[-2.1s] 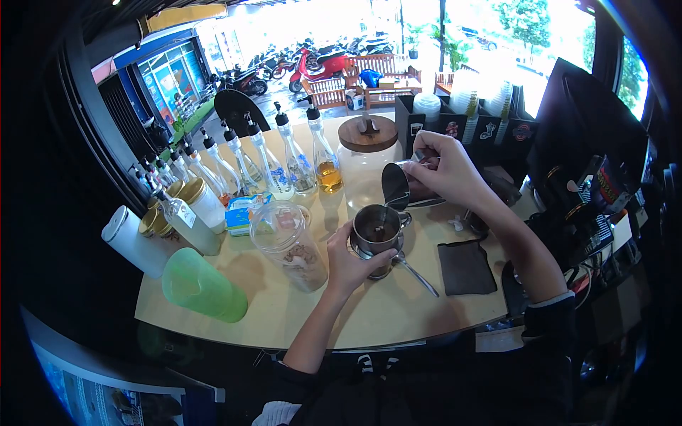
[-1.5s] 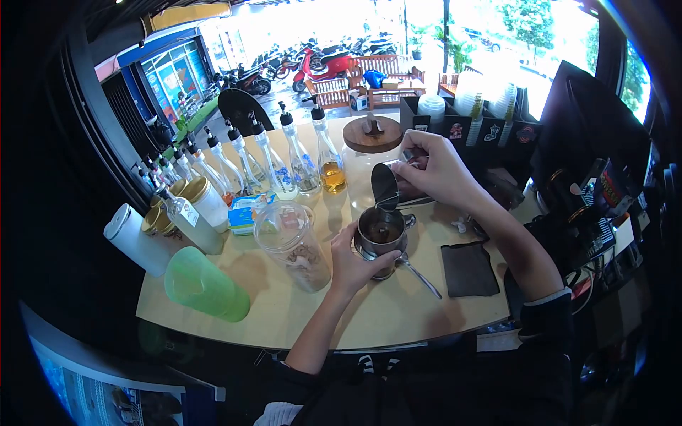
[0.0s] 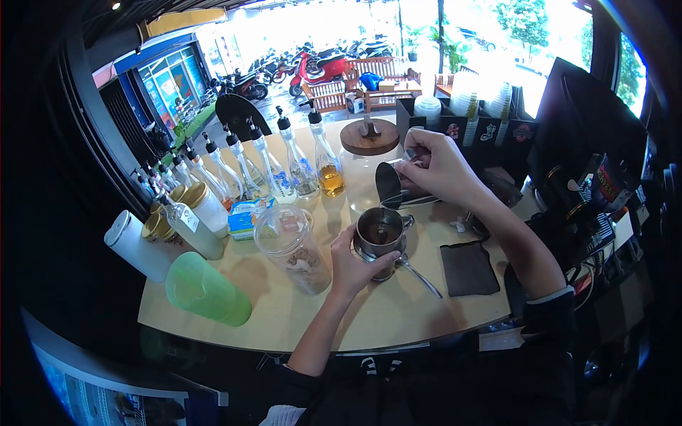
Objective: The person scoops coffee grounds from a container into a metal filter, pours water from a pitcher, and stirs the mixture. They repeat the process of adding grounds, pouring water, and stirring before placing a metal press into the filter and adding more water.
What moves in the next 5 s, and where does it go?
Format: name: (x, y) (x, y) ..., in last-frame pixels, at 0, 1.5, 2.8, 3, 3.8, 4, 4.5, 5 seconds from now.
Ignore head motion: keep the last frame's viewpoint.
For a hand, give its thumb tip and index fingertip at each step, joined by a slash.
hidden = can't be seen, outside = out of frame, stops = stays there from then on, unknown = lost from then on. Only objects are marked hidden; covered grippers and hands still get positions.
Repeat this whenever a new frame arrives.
small steel pitcher: (404, 184) (449, 215) (432, 238) stops
metal spoon: (420, 276) (420, 276) (425, 266) (457, 238) (395, 225) (393, 229) (393, 227) (401, 232)
right hand: (398, 161)/(419, 155) (450, 190)/(458, 197) (439, 281)/(438, 274) (466, 258)/(463, 244) (414, 236)/(409, 228) (417, 235)/(414, 228) (414, 235)/(406, 227) (406, 236)/(400, 223)

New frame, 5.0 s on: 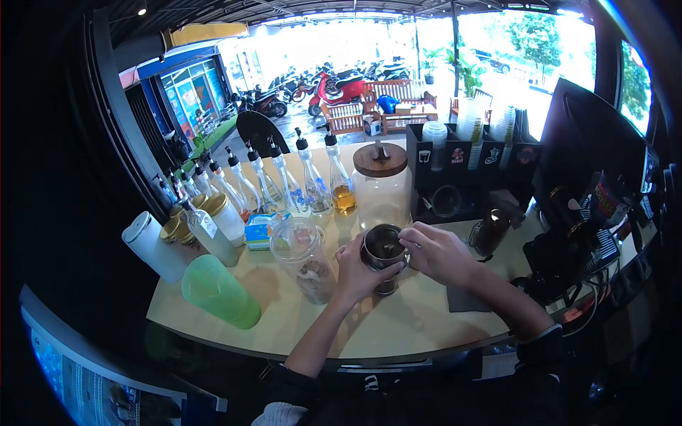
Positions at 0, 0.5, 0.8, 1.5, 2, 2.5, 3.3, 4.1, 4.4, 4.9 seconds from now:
metal spoon: (397, 243) (392, 253) (393, 255) (399, 251) (399, 251) (407, 243) (408, 251) (412, 243) (412, 233) (416, 227)
left hand: (402, 262)/(379, 231) (399, 263)/(380, 223) (393, 266)/(378, 217) (387, 265)/(379, 214) (388, 265)/(382, 214) (387, 261)/(384, 213) (390, 258)/(385, 212) (390, 265)/(381, 216) (387, 266)/(382, 218) (388, 267)/(388, 217)
right hand: (407, 250)/(401, 238) (412, 268)/(401, 253) (414, 273)/(399, 259) (414, 271)/(399, 257) (408, 265)/(401, 255) (417, 250)/(410, 244) (414, 257)/(410, 249) (418, 246)/(414, 240) (417, 236)/(412, 236) (418, 226)/(410, 230)

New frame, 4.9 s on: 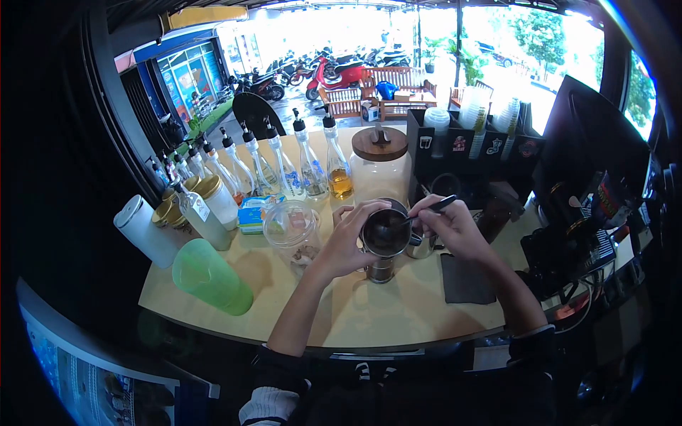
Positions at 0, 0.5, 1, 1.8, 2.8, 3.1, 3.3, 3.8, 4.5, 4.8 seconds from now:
metal spoon: (420, 214) (419, 213) (416, 210) (414, 212) (411, 199) (409, 198) (405, 202) (407, 207) (410, 194) (406, 206)
right hand: (420, 213)/(411, 217) (416, 210)/(408, 212) (411, 210)/(404, 210) (412, 210)/(406, 216) (407, 198)/(404, 203) (408, 196)/(405, 199) (404, 199)/(400, 201) (406, 203)/(402, 208) (401, 201)/(397, 203) (399, 207)/(395, 210)

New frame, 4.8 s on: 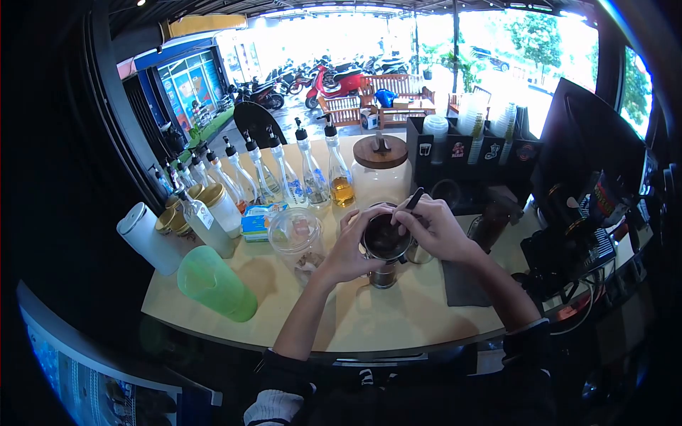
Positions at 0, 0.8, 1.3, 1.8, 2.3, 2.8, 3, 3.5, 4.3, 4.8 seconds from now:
metal spoon: (407, 211) (414, 209) (407, 210) (407, 201) (404, 206) (416, 207) (412, 214) (411, 216) (417, 218) (420, 216)
left hand: (387, 259)/(387, 207) (389, 261)/(389, 208) (388, 263)/(386, 209) (389, 263)/(387, 208) (389, 261)/(383, 208) (389, 258)/(382, 206) (392, 260)/(384, 207) (393, 260)/(387, 208) (400, 255)/(377, 208) (400, 251)/(378, 212)
right hand: (401, 212)/(397, 215) (407, 213)/(403, 217) (399, 214)/(397, 217) (400, 208)/(397, 209) (395, 213)/(391, 213) (409, 210)/(406, 215) (406, 213)/(402, 215) (405, 220)/(402, 220) (412, 214)/(411, 214) (420, 206)/(415, 208)

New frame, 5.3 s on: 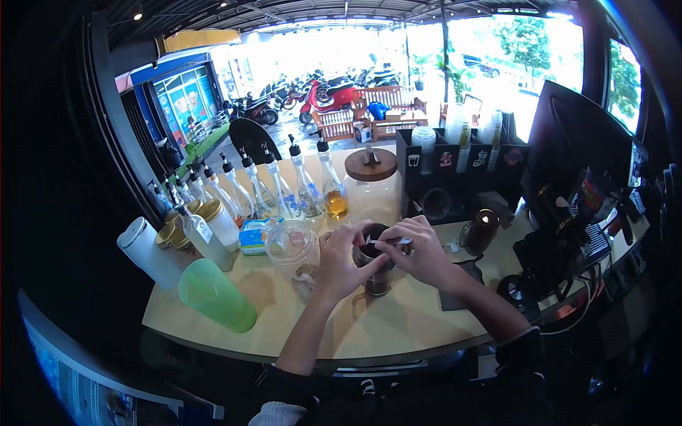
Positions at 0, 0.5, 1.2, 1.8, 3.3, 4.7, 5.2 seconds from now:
small steel pitcher: (412, 254) (412, 254) (423, 229) (408, 205) (394, 210) (387, 208) (398, 206)
metal spoon: (386, 242) (362, 232) (353, 232) (349, 229) (353, 232) hidden (343, 230)
left hand: (384, 255)/(365, 220) (371, 235)/(371, 227) (359, 230)/(359, 222) stops
right hand: (380, 245)/(384, 238) (438, 231)/(441, 221) (439, 221)/(438, 230) (417, 191)/(430, 193) (394, 198)/(406, 192) (387, 193)/(402, 187) (400, 191)/(412, 185)

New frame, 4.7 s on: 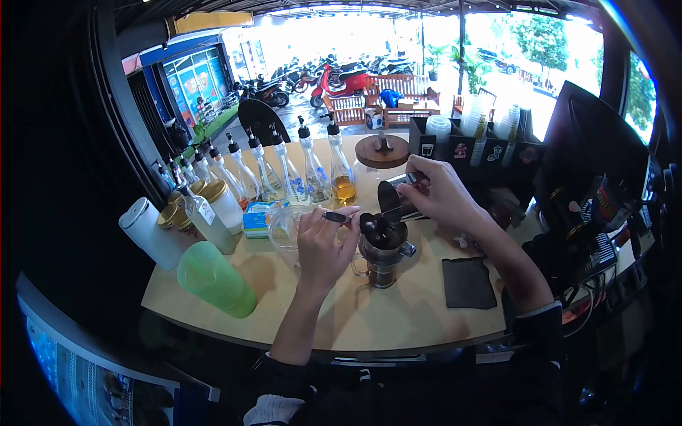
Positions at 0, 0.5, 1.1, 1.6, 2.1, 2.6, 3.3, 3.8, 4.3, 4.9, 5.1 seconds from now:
small steel pitcher: (404, 199) (416, 198) (392, 203) (404, 200) (425, 206) (429, 238) (422, 231) stops
metal spoon: hidden (351, 218) (345, 220) (349, 221) (359, 223) (367, 227) (379, 231) (428, 232) (401, 242) (409, 244) (412, 241)
right hand: (399, 182)/(415, 176) (413, 180)/(427, 175) (392, 190)/(410, 181) (407, 186)/(423, 177) (430, 189)/(445, 186) (441, 218)/(448, 224) (436, 228)/(442, 212) (421, 232)/(417, 222) (400, 246)/(396, 235) (408, 243)/(403, 240) (412, 242)/(408, 236)

